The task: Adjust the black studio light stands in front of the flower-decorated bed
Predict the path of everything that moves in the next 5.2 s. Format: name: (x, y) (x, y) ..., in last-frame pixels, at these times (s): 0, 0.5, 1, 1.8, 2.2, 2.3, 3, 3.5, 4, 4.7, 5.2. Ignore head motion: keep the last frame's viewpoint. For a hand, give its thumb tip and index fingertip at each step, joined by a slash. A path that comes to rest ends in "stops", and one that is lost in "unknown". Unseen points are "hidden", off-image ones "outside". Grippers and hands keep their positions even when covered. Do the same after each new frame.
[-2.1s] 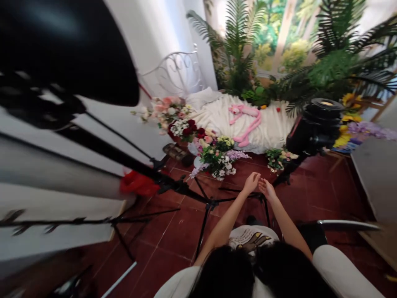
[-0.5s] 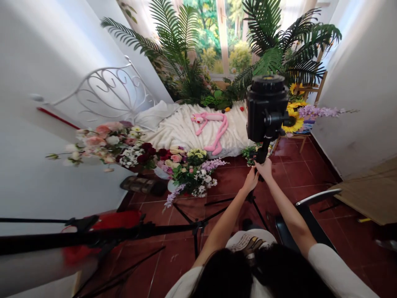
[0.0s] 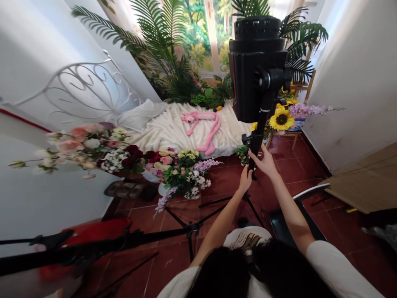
black dome reflector lamp on stand: (31, 262) (31, 262) (31, 262) (31, 262) hidden hidden hidden hidden hidden hidden outside
left hand: (251, 170)/(251, 165) (252, 170)/(252, 166) (243, 173)/(243, 168) (131, 249)/(142, 239) (118, 252)/(111, 248) (120, 247)/(112, 243) (122, 247)/(111, 243) (112, 248)/(112, 239) (112, 247)/(118, 237) (131, 250)/(129, 249) (205, 187)/(207, 186)
right hand: (250, 155)/(253, 150) (255, 175)/(256, 182) (245, 184)/(246, 183) (141, 225)/(140, 230) (107, 235)/(119, 226) (102, 232)/(118, 224) (115, 252)/(108, 243) (8, 282)/(18, 266) (118, 229)/(121, 227) (126, 222)/(136, 221) (222, 183)/(223, 187)

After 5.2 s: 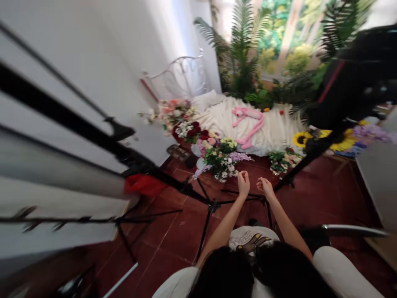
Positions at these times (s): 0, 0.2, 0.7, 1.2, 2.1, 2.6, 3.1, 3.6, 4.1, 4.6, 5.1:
black LED studio light on stand: (357, 91) (357, 91) (343, 97) (333, 104) (311, 138) (308, 138) (301, 144) stops
black dome reflector lamp on stand: (37, 101) (37, 101) (37, 101) (37, 101) (37, 101) (37, 101) (37, 101) (37, 101) (46, 27) (32, 19) (26, 28)
left hand: (246, 173)/(247, 173) (276, 173)/(276, 171) (294, 174)/(294, 173) (293, 175)/(293, 172) (291, 179)/(292, 175) (292, 178)/(291, 176) (276, 185)/(280, 174) (211, 183)/(212, 184) (180, 193)/(177, 190) (174, 180)/(183, 179) (174, 181)/(183, 181)
right hand: (260, 176)/(259, 180) (285, 183)/(281, 184) (294, 184)/(293, 187) (308, 156)/(321, 144) (295, 173)/(300, 165) (296, 184)/(292, 189) (286, 186)/(282, 189) (225, 173)/(224, 176) (183, 178)/(188, 178) (185, 180)/(187, 176) (162, 179)/(149, 162)

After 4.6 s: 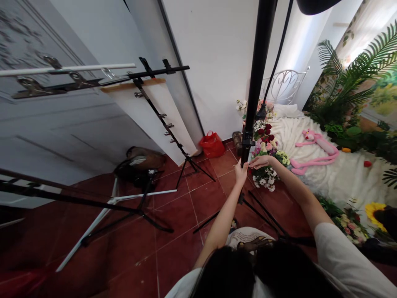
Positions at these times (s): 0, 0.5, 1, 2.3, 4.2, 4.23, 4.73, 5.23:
black LED studio light on stand: (390, 223) (390, 223) (390, 223) (390, 223) outside outside outside outside
black dome reflector lamp on stand: (262, 41) (265, 48) (254, 104) (251, 121) (276, 157) stops
left hand: (246, 162)/(248, 165) (246, 163)/(247, 166) (250, 170)/(244, 164) (250, 191)/(244, 183) (355, 243)/(357, 243) (355, 243)/(357, 243) (361, 251)/(360, 245) (359, 251)/(358, 246)
right hand: (249, 167)/(251, 165) (247, 156)/(246, 140) (237, 152)/(241, 148) (250, 161)/(251, 163) (366, 242)/(368, 243) (369, 242)/(372, 243) outside (358, 264)/(353, 269)

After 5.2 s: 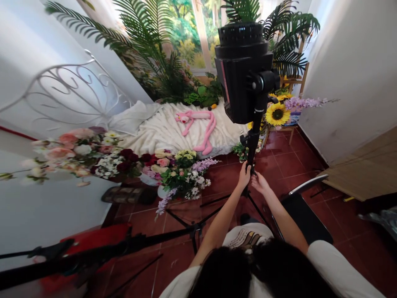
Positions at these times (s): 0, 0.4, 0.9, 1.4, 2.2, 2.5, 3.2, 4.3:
black LED studio light on stand: (249, 89) (249, 89) (260, 83) hidden hidden hidden hidden hidden
black dome reflector lamp on stand: (31, 274) (31, 274) (31, 274) (31, 274) outside outside hidden hidden
left hand: (249, 165)/(249, 161) (249, 166)/(248, 161) (198, 189)/(201, 187) (135, 255)/(145, 244) (129, 250)/(124, 248) (128, 252)/(123, 248) (118, 242)/(113, 240) (100, 241)/(109, 237)
right hand: (255, 171)/(255, 177) (251, 177)/(253, 177) (209, 186)/(210, 185) (140, 226)/(139, 228) (132, 229)/(125, 230) (132, 228)/(118, 236) (77, 275)/(81, 262) (110, 231)/(119, 229)

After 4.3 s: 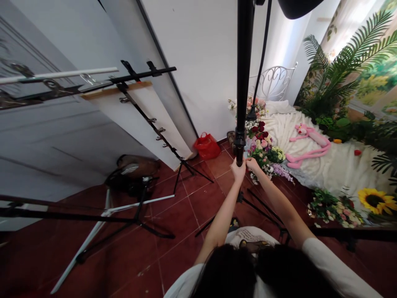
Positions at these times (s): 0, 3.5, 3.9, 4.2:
black LED studio light on stand: hidden outside (372, 204) (372, 204)
black dome reflector lamp on stand: (245, 46) (243, 145) stops
left hand: (244, 158)/(243, 159) (346, 222)/(347, 233) (333, 217)/(336, 226) (274, 188)/(275, 193)
right hand: (243, 157)/(244, 160) (359, 247)/(364, 247) (349, 246)/(349, 250) (307, 220)/(309, 220)

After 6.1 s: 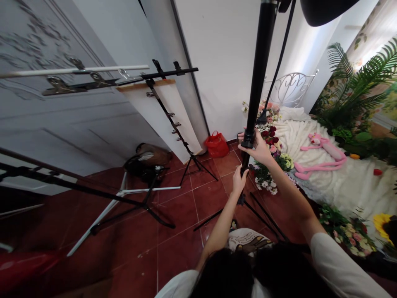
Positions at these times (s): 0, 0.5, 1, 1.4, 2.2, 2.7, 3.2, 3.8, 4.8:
black LED studio light on stand: (391, 232) (391, 232) (391, 232) (391, 232) (391, 232) (391, 232) outside outside outside
black dome reflector lamp on stand: (264, 46) (263, 52) (257, 90) (252, 131) (252, 131) (241, 141) stops
left hand: (247, 170)/(245, 166) (248, 172)/(245, 167) (246, 176)/(243, 169) (245, 177)/(244, 170) (246, 177)/(244, 171) (267, 202)/(267, 203) (351, 248)/(354, 254) (359, 253)/(352, 260) (369, 270)/(368, 262)
right hand: (241, 152)/(243, 135) (238, 144)/(242, 129) (239, 153)/(244, 145) (241, 171)/(243, 161) (248, 164)/(250, 163) (290, 203)/(289, 205) (360, 283)/(348, 272) (357, 276)/(356, 285) outside

